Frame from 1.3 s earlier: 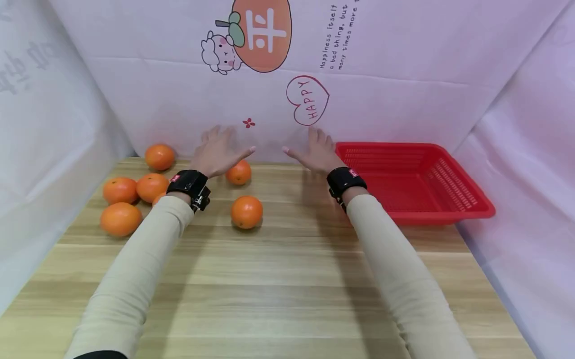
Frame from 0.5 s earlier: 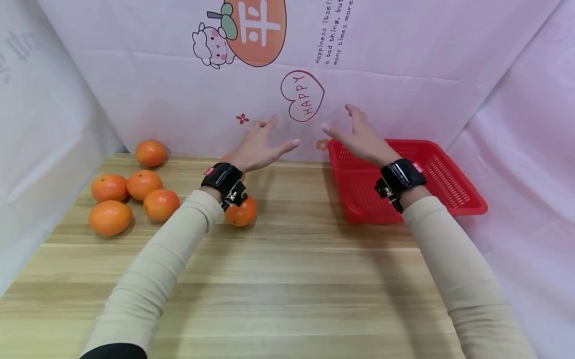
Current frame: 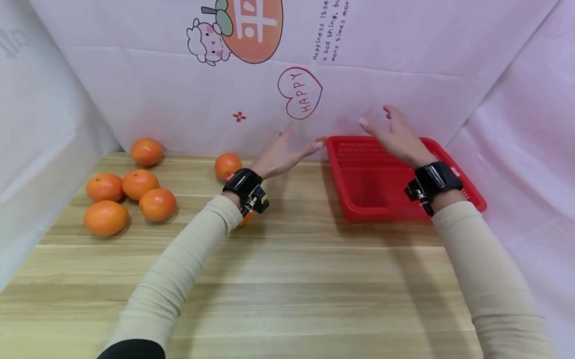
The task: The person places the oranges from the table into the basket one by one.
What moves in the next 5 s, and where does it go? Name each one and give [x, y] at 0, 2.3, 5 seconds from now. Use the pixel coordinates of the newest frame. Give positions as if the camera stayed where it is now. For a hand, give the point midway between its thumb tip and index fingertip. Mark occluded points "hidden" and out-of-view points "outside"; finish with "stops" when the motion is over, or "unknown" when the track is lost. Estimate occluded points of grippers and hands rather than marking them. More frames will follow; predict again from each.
red plastic basket: [400, 178] [397, 178] [343, 185]
orange: [239, 211] [239, 211] [228, 203]
left hand: [311, 131] [357, 177] [291, 184]

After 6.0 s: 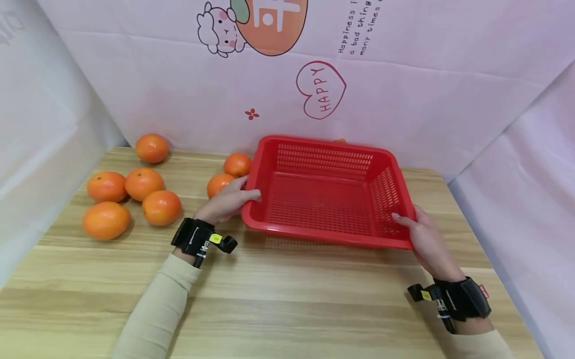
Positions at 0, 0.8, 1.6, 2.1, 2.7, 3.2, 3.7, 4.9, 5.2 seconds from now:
red plastic basket: [326, 192] [294, 185] stops
orange: [222, 188] [188, 184] [193, 185] stops
orange: [238, 167] [222, 164] [216, 164] stops
left hand: [269, 186] [237, 184] [223, 166] [206, 160] [181, 178] [176, 198] [179, 210] stops
right hand: [400, 206] [366, 194] [366, 197] stops

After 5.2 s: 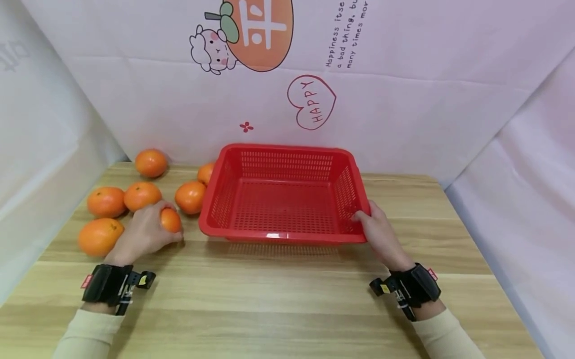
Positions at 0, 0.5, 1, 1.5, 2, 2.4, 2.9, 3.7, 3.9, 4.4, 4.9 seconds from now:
orange: [164, 221] [163, 218] [166, 210] [169, 204] [171, 198] [176, 194] [189, 190] [214, 182] [222, 182] [234, 178] [246, 175]
left hand: [180, 220] [180, 225] [181, 217] [189, 209] [190, 199] [196, 193] [212, 190] [232, 185] [240, 185] [252, 182] [264, 182]

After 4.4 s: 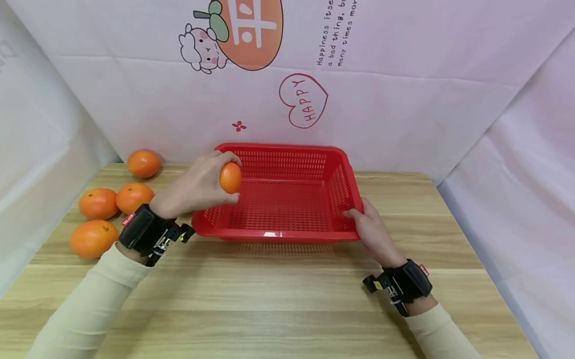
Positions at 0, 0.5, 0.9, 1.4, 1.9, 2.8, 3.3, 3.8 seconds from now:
orange: [226, 177] [238, 175] [257, 173] [276, 175] [289, 172] [316, 180] stops
left hand: [245, 182] [256, 181] [274, 180] [293, 182] [304, 179] [330, 184] stops

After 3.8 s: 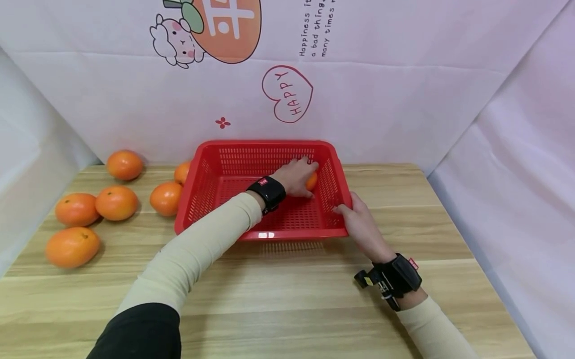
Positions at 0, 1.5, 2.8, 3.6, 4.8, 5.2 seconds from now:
left hand: [322, 182] [323, 175] [308, 157] [259, 148] [151, 159] [115, 176]

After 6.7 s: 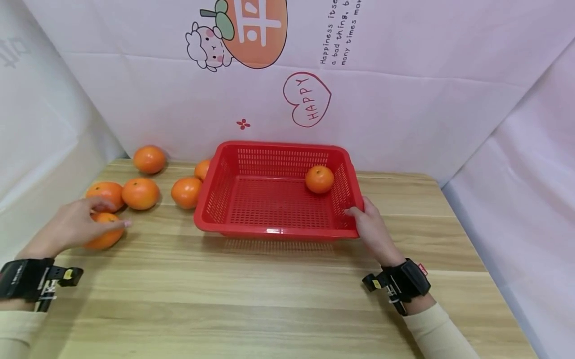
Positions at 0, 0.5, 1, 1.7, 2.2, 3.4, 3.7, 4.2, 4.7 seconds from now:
orange: [102, 231] [102, 231] [102, 231] [103, 229] [109, 223] [123, 203] [137, 196] [157, 184] [177, 178]
left hand: [127, 214] [130, 221] [132, 225] [129, 229] [134, 226] [149, 205] [161, 198] [182, 187] [198, 184]

